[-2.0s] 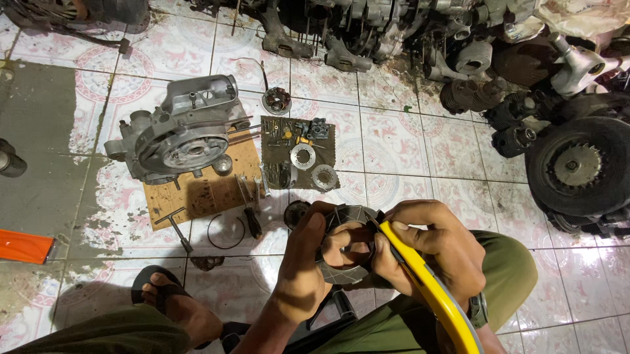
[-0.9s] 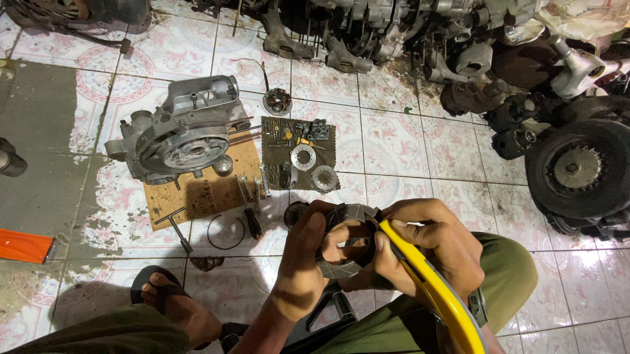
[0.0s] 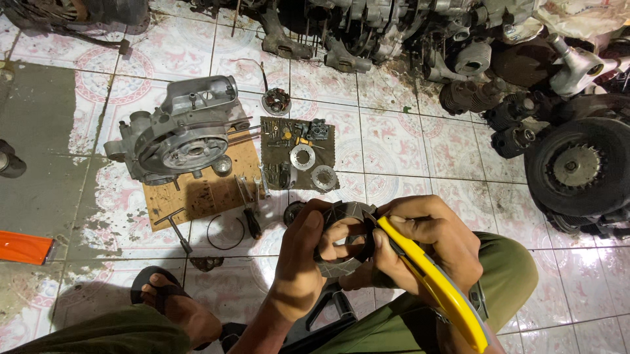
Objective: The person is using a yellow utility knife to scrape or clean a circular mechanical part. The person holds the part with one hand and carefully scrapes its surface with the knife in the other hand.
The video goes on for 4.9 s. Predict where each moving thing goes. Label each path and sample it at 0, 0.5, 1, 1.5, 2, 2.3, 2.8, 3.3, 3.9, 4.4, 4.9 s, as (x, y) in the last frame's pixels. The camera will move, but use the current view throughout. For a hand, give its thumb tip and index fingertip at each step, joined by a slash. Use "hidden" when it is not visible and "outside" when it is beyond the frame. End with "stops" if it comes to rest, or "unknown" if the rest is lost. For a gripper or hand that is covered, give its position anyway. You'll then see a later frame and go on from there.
yellow utility knife: (435, 280) (435, 278) (435, 279) (435, 281) (436, 283) (433, 278) (432, 285) (430, 285) (434, 285) (478, 254) (487, 269)
ring-shaped grooved clutch friction plate: (345, 240) (346, 240) (347, 241) (344, 240) (346, 240) (346, 239) (345, 242) (346, 242) (347, 242) (351, 244) (354, 261)
left hand: (318, 218)/(346, 221) (318, 219)/(345, 217) (318, 220)/(339, 216) (315, 218)/(343, 220) (317, 218)/(346, 221) (316, 218)/(343, 223) (319, 218)/(346, 228) (321, 220)/(350, 225) (329, 226)/(347, 227) (319, 215)/(372, 226) (312, 228)/(391, 243)
right hand: (378, 237)/(398, 236) (377, 235)/(396, 232) (378, 235)/(397, 233) (377, 237)/(394, 233) (378, 240)/(396, 235) (376, 233)/(393, 230) (377, 238)/(399, 240) (373, 239)/(392, 234) (377, 237)/(395, 233) (429, 218)/(450, 209) (429, 229)/(449, 216)

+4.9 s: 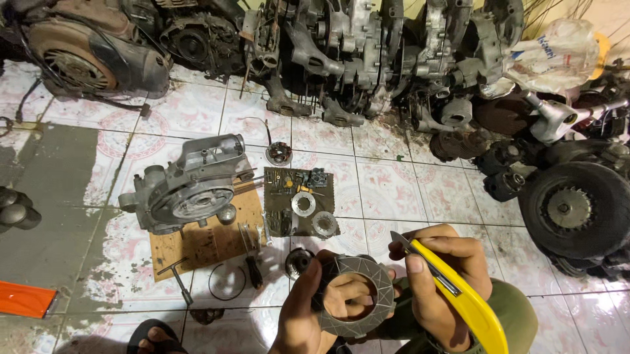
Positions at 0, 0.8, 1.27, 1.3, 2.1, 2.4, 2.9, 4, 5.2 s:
yellow utility knife: (465, 297) (433, 273) (423, 275) (424, 275) (455, 300) (444, 302) (425, 303) (419, 301) (447, 267)
ring-shaped grooved clutch friction plate: (352, 296) (354, 262) (347, 270) (347, 270) (365, 267) (369, 258) (379, 249) (379, 250) (363, 265)
left hand: (314, 265)/(385, 279) (351, 258)/(342, 240) (332, 242)/(336, 265) (337, 244)/(337, 264) (343, 260)/(345, 258) (349, 255)/(372, 241) (360, 265)/(379, 248) (362, 265)/(378, 246) (353, 258)/(368, 258)
right hand: (414, 263)/(430, 251) (381, 249)/(380, 250) (371, 252)/(369, 256) (371, 252)/(369, 256) (421, 262)/(419, 234) (410, 276)/(418, 250) (381, 271)/(390, 258) (376, 267)/(386, 254) (393, 259)/(399, 244)

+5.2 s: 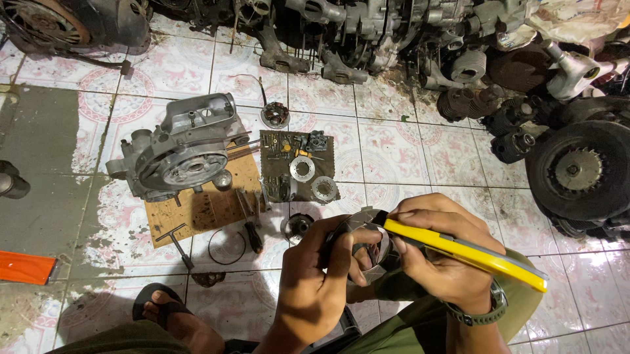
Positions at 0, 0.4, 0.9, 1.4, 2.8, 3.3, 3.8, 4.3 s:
yellow utility knife: (460, 251) (458, 252) (458, 256) (458, 256) (458, 265) (456, 269) (453, 269) (449, 271)
right hand: (396, 241)/(404, 224) (395, 244)/(400, 225) (393, 249)/(399, 228) (394, 248)/(398, 229) (392, 248)/(398, 235) (394, 246)/(398, 239) stops

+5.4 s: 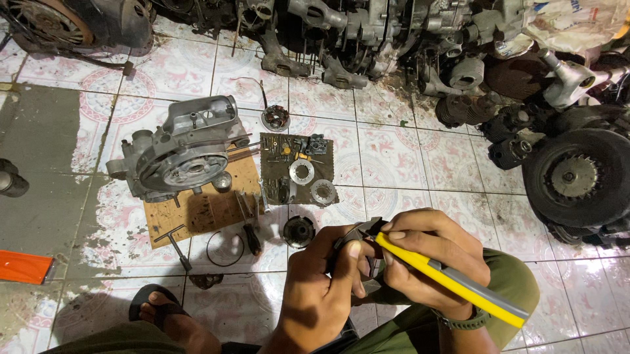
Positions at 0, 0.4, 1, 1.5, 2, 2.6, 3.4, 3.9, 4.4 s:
yellow utility knife: (448, 276) (452, 280) (445, 276) (447, 277) (461, 246) (441, 248) (452, 240) (445, 286) (440, 295)
left hand: (355, 249)/(370, 253) (353, 249)/(370, 254) (353, 247)/(367, 253) (352, 248)/(364, 249) (350, 245)/(357, 255) (350, 233)/(350, 250) (355, 242)/(368, 237) (347, 243)/(360, 250) (345, 244)/(359, 250)
right hand: (388, 254)/(393, 243) (391, 259)/(395, 245) (386, 254)/(390, 243) (387, 253)/(391, 241) (406, 229)/(425, 214) (387, 227)/(401, 215) (402, 221)/(416, 208) (388, 262)/(401, 250) (380, 269)/(391, 254)

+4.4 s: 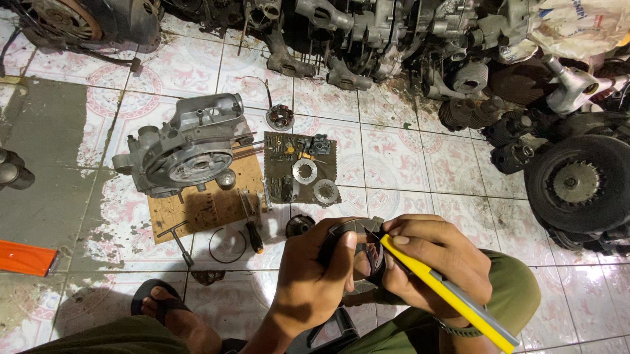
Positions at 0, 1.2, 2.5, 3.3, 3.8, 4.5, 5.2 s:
yellow utility knife: (445, 289) (444, 288) (444, 290) (475, 261) (466, 265) (454, 299) (451, 299)
left hand: (352, 239)/(364, 246) (353, 241)/(359, 256) (359, 245)/(363, 253) (355, 240)/(356, 259) (336, 226)/(363, 251) (337, 231)/(364, 247) (337, 236)/(365, 248)
right hand: (387, 263)/(397, 249) (386, 261)/(396, 245) (389, 260)/(397, 246) (419, 244)/(432, 226) (406, 248)/(418, 232) (396, 269)/(404, 256) (390, 268)/(401, 252)

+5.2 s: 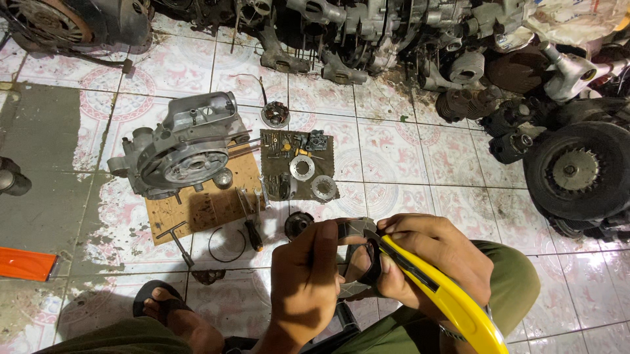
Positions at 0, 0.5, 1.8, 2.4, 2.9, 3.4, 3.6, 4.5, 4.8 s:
yellow utility knife: (443, 292) (440, 294) (461, 278) (440, 290) (430, 299) (433, 293) (433, 292) stops
left hand: (330, 232)/(360, 243) (327, 227)/(352, 232) (351, 242)/(346, 221) (335, 237)/(332, 235) (334, 238)/(333, 239) (337, 238)/(334, 241) (339, 238)/(334, 242) (339, 237)/(334, 246) (340, 238)/(334, 248)
right hand: (381, 262)/(393, 246) (378, 267)/(386, 248) (395, 253)/(413, 234) (376, 262)/(383, 247) (373, 267)/(383, 248) (375, 271)/(381, 246) (376, 269)/(383, 247) (373, 263)/(381, 244) (373, 262)/(381, 249)

